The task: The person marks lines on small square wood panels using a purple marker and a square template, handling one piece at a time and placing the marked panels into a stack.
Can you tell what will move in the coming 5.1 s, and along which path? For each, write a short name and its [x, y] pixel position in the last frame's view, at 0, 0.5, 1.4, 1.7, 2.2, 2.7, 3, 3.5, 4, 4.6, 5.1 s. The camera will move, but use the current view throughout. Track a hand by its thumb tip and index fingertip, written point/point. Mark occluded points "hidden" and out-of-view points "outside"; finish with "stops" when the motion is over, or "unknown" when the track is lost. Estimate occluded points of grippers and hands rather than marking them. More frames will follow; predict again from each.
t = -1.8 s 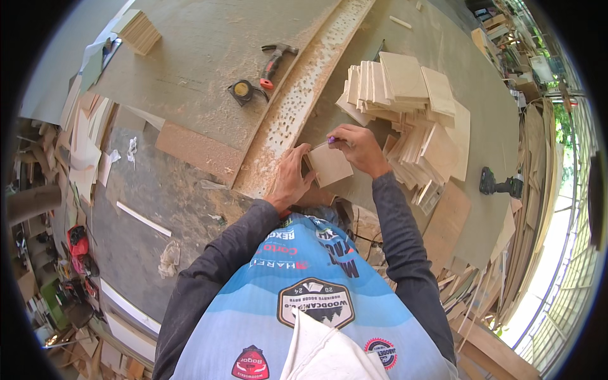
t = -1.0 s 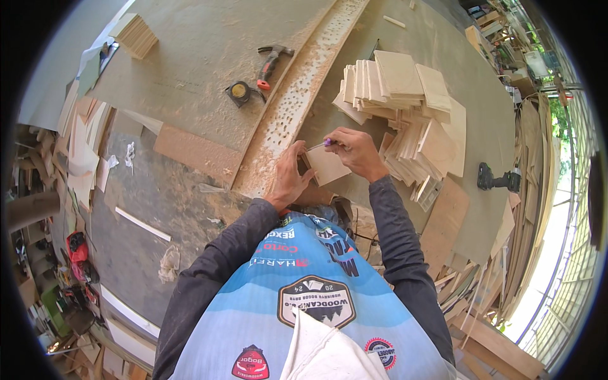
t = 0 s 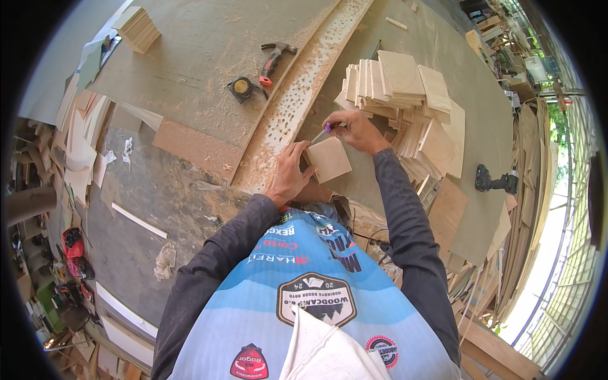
drawing compass with purple marker: [328, 127] [325, 124] [325, 127] [377, 152] [388, 214] [360, 175] [367, 163] [403, 199] [360, 178] [354, 162] [396, 187]
square plywood panel: [329, 160] [329, 160] [328, 159] [328, 160] [435, 140] stops
square plywood panel: hidden hidden hidden hidden [340, 175] [325, 158] [326, 160] [330, 148] [324, 159] [326, 158] [320, 151]
left hand: [314, 169]/[309, 143] [313, 168]/[308, 142] [316, 170]/[307, 140] [322, 182]/[316, 139] [413, 162]/[433, 106] [314, 176]/[305, 139] [321, 181]/[313, 146] [312, 142]/[321, 155] [315, 182]/[308, 141] [317, 180]/[311, 141] [311, 160]/[293, 145]
right hand: [333, 132]/[327, 127] [331, 130]/[323, 124] [333, 127]/[325, 122] [374, 157]/[375, 147] [382, 213]/[389, 206] [357, 178]/[361, 170] [364, 165]/[368, 158] [396, 199]/[407, 193] [356, 181]/[361, 173] [351, 166]/[355, 158] [392, 190]/[400, 183]

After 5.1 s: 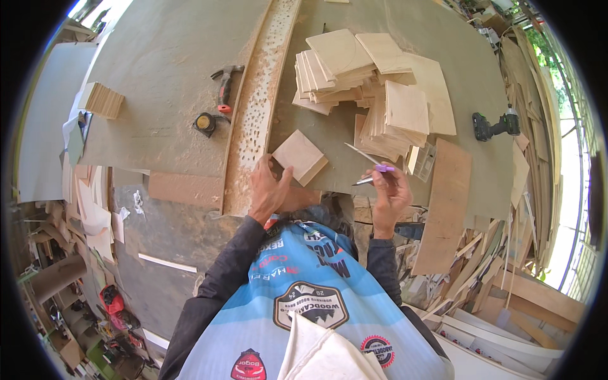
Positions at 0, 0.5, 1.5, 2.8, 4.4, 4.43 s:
drawing compass with purple marker: [380, 169] [338, 160] [302, 159] [305, 166] [310, 151] [309, 150]
square plywood panel: [297, 156] [310, 162] [304, 159] [307, 159] [305, 165] [305, 165]
left hand: [292, 168]/[272, 158] [307, 187]/[291, 149] [294, 176]/[282, 150] [294, 176]/[289, 156] [297, 176]/[282, 148] [297, 176]/[282, 148]
right hand: [376, 174]/[383, 164] [335, 166]/[338, 157] [302, 165]/[302, 157] [304, 172]/[305, 164] [310, 158]/[309, 151] [310, 156]/[310, 150]

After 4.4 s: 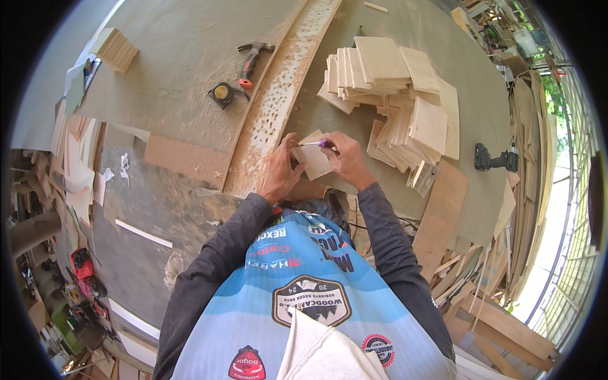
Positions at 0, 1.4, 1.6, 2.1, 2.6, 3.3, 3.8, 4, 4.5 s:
drawing compass with purple marker: [323, 143] [317, 126] [319, 129] [321, 131] [320, 132] [322, 148] [310, 166] [312, 162] [323, 159]
right hand: [323, 150]/[324, 143] [323, 128]/[318, 123] [325, 131]/[319, 126] [325, 134]/[320, 128] [324, 135]/[320, 128] [325, 151]/[323, 145] [315, 169]/[314, 163] [315, 168]/[315, 160] [322, 163]/[327, 157]

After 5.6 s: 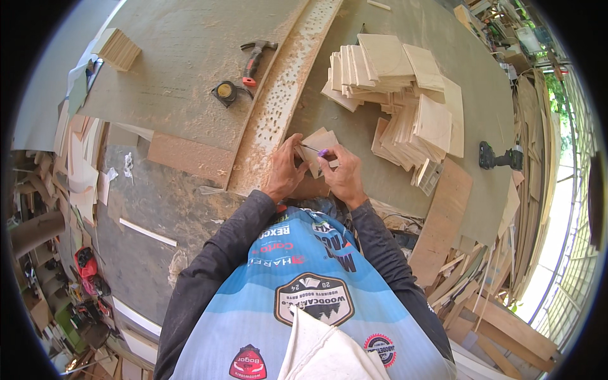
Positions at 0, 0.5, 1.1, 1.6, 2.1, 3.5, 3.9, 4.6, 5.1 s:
drawing compass with purple marker: [322, 153] [322, 156] [322, 156] [322, 156] [318, 153] [383, 197] [373, 183] [359, 164] [346, 166]
square plywood panel: [321, 151] [322, 150] [321, 151] [322, 151] [320, 151] [435, 116] [439, 126] stops
square plywood panel: [319, 131] [319, 131] [319, 131] [319, 131] [319, 131] [319, 131] [318, 152] [325, 148] [325, 148]
left hand: [308, 164]/[301, 135] [307, 163]/[301, 135] [308, 163]/[302, 137] [308, 164]/[304, 139] [307, 164]/[304, 139] [404, 135]/[413, 75] [316, 164]/[307, 137] [326, 171]/[320, 149] [328, 161]/[333, 160]
right hand: [319, 158]/[323, 153] [319, 161]/[324, 156] [320, 161]/[324, 156] [320, 162]/[324, 156] [319, 158]/[322, 152] [377, 198]/[383, 196] [370, 185]/[377, 178] [358, 169]/[362, 164] [339, 176]/[345, 171]

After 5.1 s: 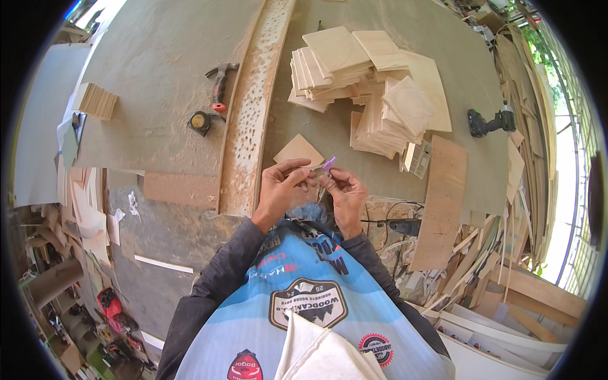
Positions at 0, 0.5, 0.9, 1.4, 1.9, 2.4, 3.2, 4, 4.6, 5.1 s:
drawing compass with purple marker: [326, 168] [322, 166] [325, 159] [303, 154] [296, 156] [296, 155] [299, 159] [299, 159] [300, 159] [301, 152]
left hand: [306, 167]/[312, 165] [302, 164]/[309, 163] [293, 163]/[285, 152] [289, 176]/[273, 153] [285, 169]/[272, 149] [286, 170]/[274, 149] [287, 168]/[278, 152] stops
right hand: [322, 179]/[327, 172] [320, 176]/[325, 168] [318, 174]/[322, 164] [300, 162]/[305, 152] [294, 162]/[297, 154] [293, 162]/[297, 155] [294, 163]/[301, 161] [294, 163]/[302, 161] [296, 163]/[303, 161] [299, 157]/[304, 152]

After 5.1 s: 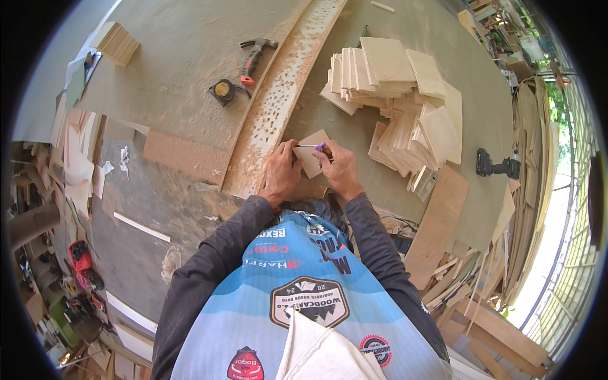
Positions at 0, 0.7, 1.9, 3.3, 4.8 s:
drawing compass with purple marker: [318, 147] [314, 123] [369, 208] [269, 103] [178, 57]
square plywood panel: [313, 154] [319, 154] [354, 141] [434, 129] hidden
neat stack of wood squares: [116, 44] [116, 44] [116, 44] [116, 44] [137, 55]
left hand: [300, 160]/[297, 142] [302, 161]/[296, 140] [342, 172]/[335, 112] [113, 146]/[136, 125] [122, 68]/[139, 62]
right hand: [315, 152]/[321, 149] [316, 126]/[315, 120] [362, 204]/[365, 205] [272, 98]/[261, 101] [177, 44]/[169, 51]

